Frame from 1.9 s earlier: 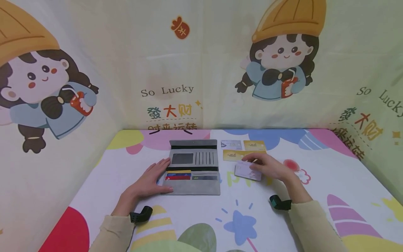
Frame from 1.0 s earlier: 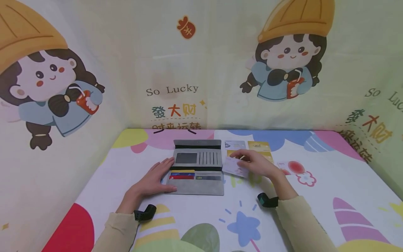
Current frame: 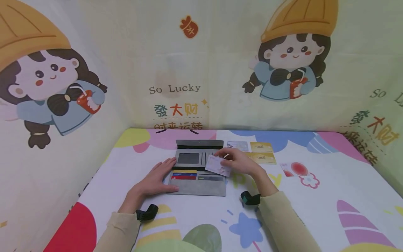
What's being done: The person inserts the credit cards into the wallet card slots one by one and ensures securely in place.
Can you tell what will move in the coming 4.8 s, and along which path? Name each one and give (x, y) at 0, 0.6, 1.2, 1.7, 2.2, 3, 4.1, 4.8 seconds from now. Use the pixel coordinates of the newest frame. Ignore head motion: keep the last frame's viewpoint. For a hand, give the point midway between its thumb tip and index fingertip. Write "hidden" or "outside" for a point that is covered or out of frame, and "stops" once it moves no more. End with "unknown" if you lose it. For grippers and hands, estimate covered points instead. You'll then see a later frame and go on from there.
pale lavender credit card: (219, 166) (212, 166) (211, 168) stops
right hand: (218, 161) (211, 161) (209, 164) (208, 167) stops

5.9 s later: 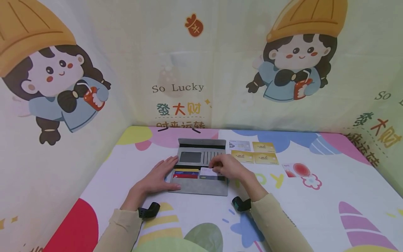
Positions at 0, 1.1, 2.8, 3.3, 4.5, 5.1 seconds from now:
right hand: (211, 170) (208, 173) (208, 176) (207, 175) (212, 168) (228, 162)

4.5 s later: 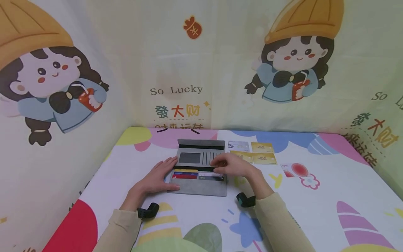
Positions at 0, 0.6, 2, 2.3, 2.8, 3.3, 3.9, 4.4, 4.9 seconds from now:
right hand: (212, 170) (228, 164) (273, 159) (280, 159) (290, 159) (296, 163) (295, 170) (295, 172) (292, 169)

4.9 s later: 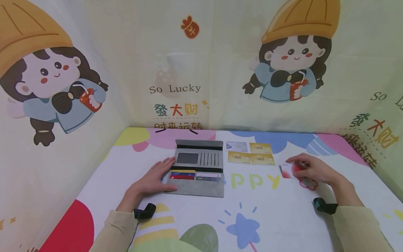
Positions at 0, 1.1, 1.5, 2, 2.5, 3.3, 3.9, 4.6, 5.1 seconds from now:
white credit card with red circles: (293, 170) (273, 165) (261, 162) (243, 158) (229, 158) (212, 161) (210, 164) (209, 166) (209, 168)
right hand: (291, 170) (274, 160) (261, 156) (244, 153) (229, 152) (211, 156) (209, 159) (207, 163) (206, 164)

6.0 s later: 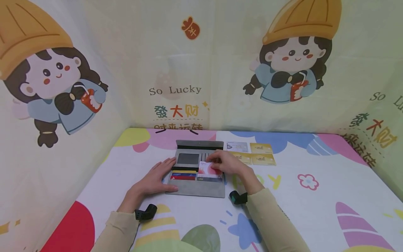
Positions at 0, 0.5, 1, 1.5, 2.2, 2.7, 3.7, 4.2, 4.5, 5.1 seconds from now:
right hand: (208, 165) (207, 166) (207, 166) (207, 166) (207, 167) (207, 168) (207, 170) (205, 173) stops

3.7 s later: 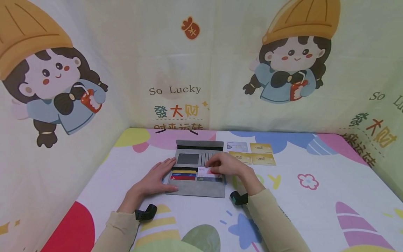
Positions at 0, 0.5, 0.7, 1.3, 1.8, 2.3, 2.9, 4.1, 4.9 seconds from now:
right hand: (207, 170) (205, 173) (206, 173) (206, 174) (206, 176) (207, 173) (213, 163) (237, 154) (239, 158)

